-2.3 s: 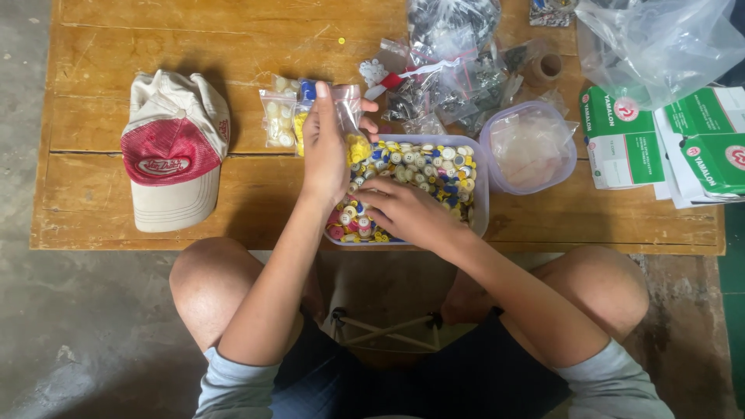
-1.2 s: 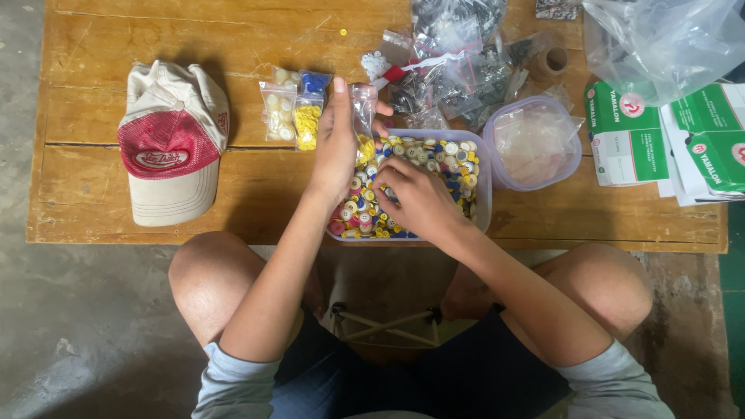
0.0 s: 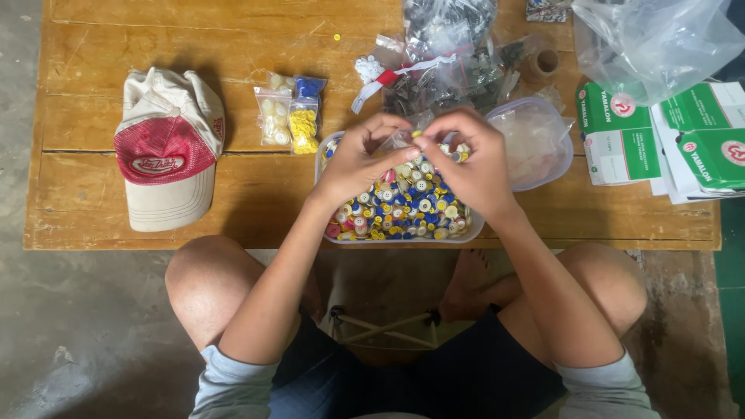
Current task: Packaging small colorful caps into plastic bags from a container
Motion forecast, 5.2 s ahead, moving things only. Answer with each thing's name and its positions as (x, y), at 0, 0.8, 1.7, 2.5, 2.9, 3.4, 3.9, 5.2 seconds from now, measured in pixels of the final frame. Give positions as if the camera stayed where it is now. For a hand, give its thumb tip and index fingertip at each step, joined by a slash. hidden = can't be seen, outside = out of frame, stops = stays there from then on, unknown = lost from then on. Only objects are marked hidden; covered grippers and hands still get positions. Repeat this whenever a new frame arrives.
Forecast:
small clear zip bag of yellow caps: (398, 140) (366, 136) (387, 180) (382, 155) (380, 153) (381, 163) (379, 161) (382, 156)
left hand: (417, 151)/(412, 128) (379, 115)/(376, 118) (399, 175)/(403, 169) (398, 185)/(385, 151) (392, 174)/(392, 147) (377, 176)/(387, 160) (374, 177)/(382, 160) (390, 173)/(394, 156)
right hand: (421, 135)/(425, 130) (364, 207)/(357, 196) (413, 190)/(445, 184) (421, 171)/(398, 158) (413, 184)/(407, 179) (395, 184)/(403, 181) (389, 179)/(389, 178) (406, 168)/(397, 162)

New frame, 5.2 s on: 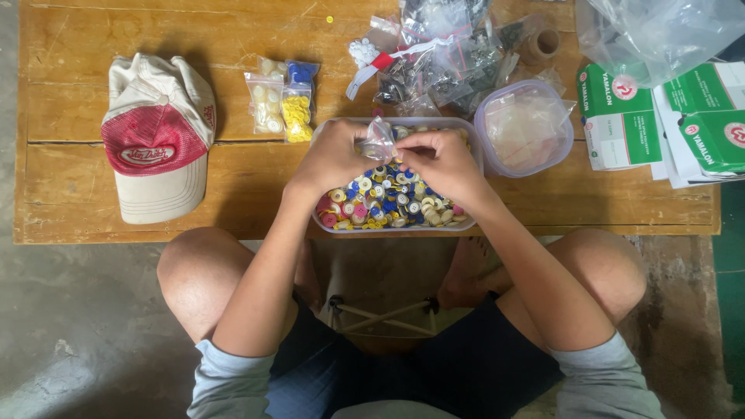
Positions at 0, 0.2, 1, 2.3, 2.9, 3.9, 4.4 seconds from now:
small clear zip bag of yellow caps: (377, 142) (374, 135) (386, 137) (370, 119) (371, 125) stops
left hand: (386, 160)/(390, 142) (387, 154)/(389, 142) (402, 155)/(390, 144) (394, 129)/(381, 104) (398, 121)/(385, 103) (398, 120)/(384, 105) (400, 125)/(386, 112)
right hand: (402, 155)/(394, 149) (405, 151)/(398, 142) (404, 134)/(394, 133) (400, 171)/(399, 166) stops

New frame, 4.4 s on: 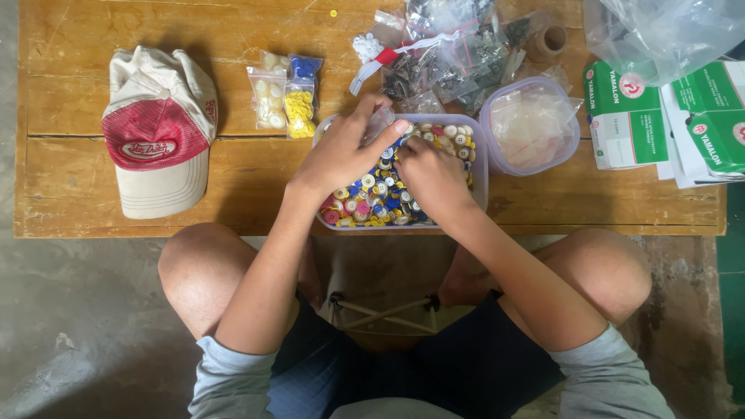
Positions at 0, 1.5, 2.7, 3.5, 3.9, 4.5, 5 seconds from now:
small clear zip bag of yellow caps: (377, 123) (385, 136) (368, 123) (366, 119) (372, 129) (372, 111) (373, 101)
left hand: (406, 121)/(391, 108) (412, 151)/(406, 134) (391, 112)/(375, 100) (380, 96)/(381, 95) (361, 105)/(382, 92) (368, 84)/(396, 79) (390, 104)/(378, 74)
right hand: (402, 165)/(405, 160) (414, 131)/(408, 125) (425, 164)/(420, 156) (432, 153)/(425, 146) (423, 165)/(422, 163) (422, 164)/(419, 161) (381, 176)/(372, 175)

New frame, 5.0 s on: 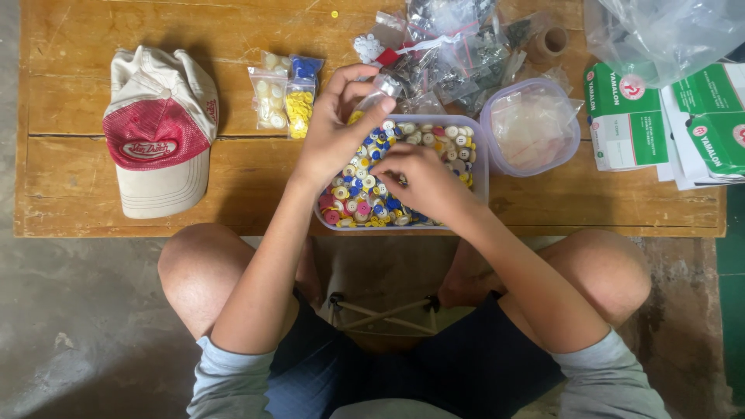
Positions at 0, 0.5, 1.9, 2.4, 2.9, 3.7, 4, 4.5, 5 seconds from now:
small clear zip bag of yellow caps: (374, 101) (378, 111) (382, 77) (354, 78) (362, 81) (369, 86) (372, 88) (376, 92) (394, 132)
small yellow cap: hidden hidden hidden hidden hidden hidden hidden (393, 138) (415, 118)
left hand: (391, 105)/(379, 75) (403, 119)/(395, 85) (390, 116)/(378, 91) (344, 79)/(378, 93) (358, 78)/(363, 77) (364, 79)/(386, 81) (364, 78)/(387, 84) (370, 88)/(391, 94) (409, 133)/(417, 125)
right hand: (381, 177)/(372, 176) (387, 176)/(390, 183) (461, 93)/(453, 94) (391, 178)/(379, 175) (386, 186)/(383, 190) (374, 182)/(365, 176) (372, 184)/(371, 186) (402, 142)/(393, 135) (425, 119)/(421, 111)

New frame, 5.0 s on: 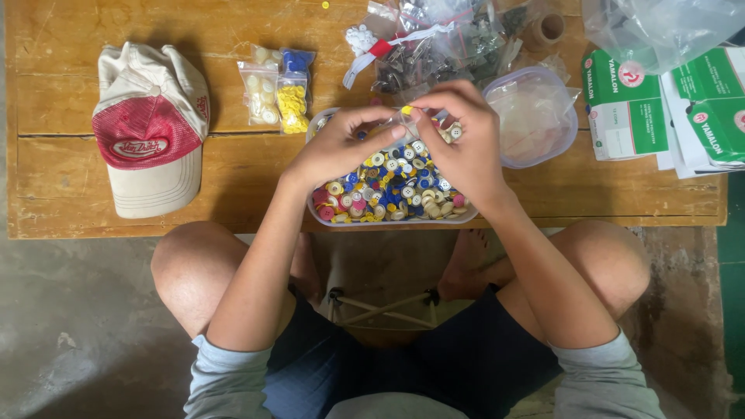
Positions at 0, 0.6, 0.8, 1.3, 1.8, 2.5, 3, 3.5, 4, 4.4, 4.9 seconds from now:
small clear zip bag of yellow caps: (385, 126) (395, 115) (371, 102) (350, 96) (363, 97) (372, 112) (387, 131) (368, 102) (355, 91) (353, 89) (361, 91)
small yellow cap: hidden hidden hidden hidden hidden (404, 138) (413, 122) hidden hidden hidden hidden
left hand: (401, 126)/(409, 118) (399, 126)/(412, 114) (362, 84)/(392, 85) (372, 84)/(367, 69) (385, 100)/(374, 84) (384, 128)/(382, 107) (400, 150)/(402, 124) (397, 117)/(381, 65) (375, 87)/(365, 63) (371, 86)/(363, 57) (372, 86)/(370, 55)
right hand: (417, 111)/(412, 103) (419, 113)/(412, 116) (425, 110)/(422, 110) (379, 188)/(391, 182) (384, 184)/(393, 186) (407, 149)/(403, 137) (407, 128)/(402, 117) (432, 143)/(429, 144) (376, 176)/(372, 150) (390, 156)/(375, 155) (371, 207)/(367, 191)

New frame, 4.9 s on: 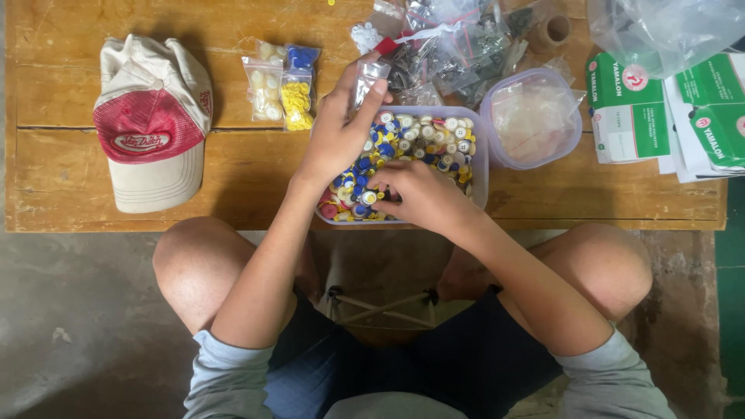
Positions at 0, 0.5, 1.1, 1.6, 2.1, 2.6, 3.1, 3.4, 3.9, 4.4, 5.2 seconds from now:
small clear zip bag of yellow caps: (369, 88) (373, 93) (374, 95) (375, 96) (376, 97) (375, 96) (377, 97) (374, 97) (374, 114) (370, 108) (374, 114)
small yellow cap: hidden hidden hidden hidden hidden hidden hidden (391, 164) (406, 134) (406, 126) (408, 122)
left hand: (381, 83)/(378, 52) (388, 89)/(386, 61) (390, 92)/(389, 66) (391, 94)/(389, 68) (393, 94)/(392, 70) (391, 96)/(393, 71) (393, 95)/(393, 70) (390, 94)/(392, 72) (404, 124)/(406, 97) (402, 120)/(400, 94) (401, 124)/(406, 115)
right hand: (375, 205)/(371, 189) (380, 188)/(374, 177) (379, 194)/(370, 186) (396, 181)/(393, 180) (383, 185)/(378, 191) (386, 200)/(376, 187) (381, 190)/(382, 190) (383, 171)/(377, 170) (408, 132)/(404, 119) (409, 132)/(406, 112) (408, 125)/(405, 109)

